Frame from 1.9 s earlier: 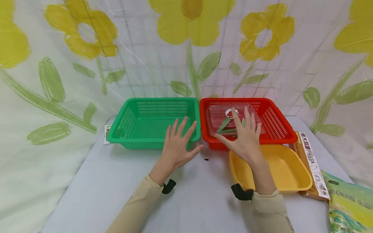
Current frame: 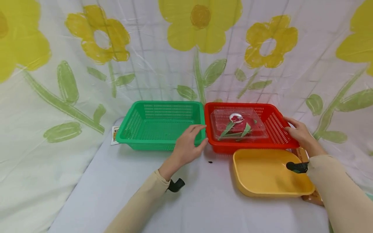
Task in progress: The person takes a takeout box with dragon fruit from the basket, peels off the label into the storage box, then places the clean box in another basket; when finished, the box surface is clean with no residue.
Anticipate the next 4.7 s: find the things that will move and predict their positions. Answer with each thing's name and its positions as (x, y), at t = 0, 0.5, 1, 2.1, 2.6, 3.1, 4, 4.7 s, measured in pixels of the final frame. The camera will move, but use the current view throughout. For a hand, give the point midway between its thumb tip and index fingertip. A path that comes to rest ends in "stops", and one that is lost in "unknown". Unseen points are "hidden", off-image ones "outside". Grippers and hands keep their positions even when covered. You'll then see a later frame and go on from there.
clear takeout box with dragon fruit: (238, 125) (238, 125) (238, 125) (246, 126) (245, 125) (249, 125) (257, 123) (255, 124)
round red and white label: (236, 118) (236, 118) (236, 118) (243, 118) (242, 117) (248, 116) (259, 114) (257, 115)
left hand: (205, 133) (217, 130) (224, 126) stops
right hand: (283, 121) (284, 122) (284, 122) (285, 135) stops

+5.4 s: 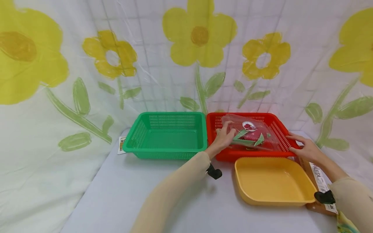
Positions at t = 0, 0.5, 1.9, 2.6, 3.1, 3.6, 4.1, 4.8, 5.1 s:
clear takeout box with dragon fruit: (249, 133) (242, 132) (195, 178) (201, 181) stops
round red and white label: (249, 126) (239, 121) (190, 170) (197, 173) stops
left hand: (233, 126) (213, 126) (161, 183) (170, 184) (169, 181) (179, 164) (184, 166) (186, 173) (185, 174)
right hand: (284, 144) (285, 143) (285, 143) (284, 143) (283, 135) (256, 130) (241, 133) (218, 151) (206, 162)

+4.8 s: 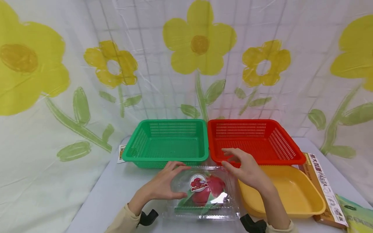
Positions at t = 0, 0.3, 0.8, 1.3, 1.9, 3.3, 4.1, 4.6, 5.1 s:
round red and white label: (198, 183) (198, 183) (198, 183) (198, 183) (199, 181) (263, 186) (261, 187) (257, 192) (257, 192)
right hand: (220, 159) (207, 171) (195, 184) (195, 182) (200, 176) (267, 182) (266, 182) (261, 175) (250, 167)

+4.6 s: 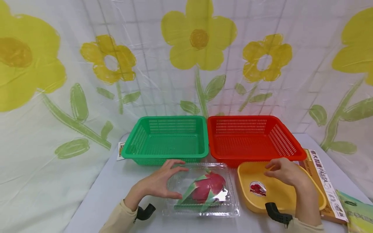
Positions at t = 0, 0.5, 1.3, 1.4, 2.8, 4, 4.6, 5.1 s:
clear takeout box with dragon fruit: (202, 189) (202, 189) (202, 189) (202, 189) (202, 189) (193, 188) stops
left hand: (184, 184) (183, 184) (181, 177) (180, 176) (145, 150) (146, 154) stops
right hand: (262, 172) (250, 164) (235, 166) (232, 167) (214, 178) (214, 181) (217, 180) (222, 180)

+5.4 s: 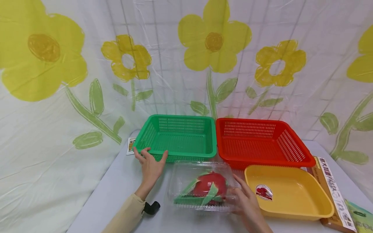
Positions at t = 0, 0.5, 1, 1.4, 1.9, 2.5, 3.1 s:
clear takeout box with dragon fruit: (202, 186) (206, 173) (201, 142) (190, 127) (177, 131) (173, 135) (173, 138)
right hand: (232, 181) (237, 170) (228, 138) (212, 120) (195, 118) (186, 127) (188, 129)

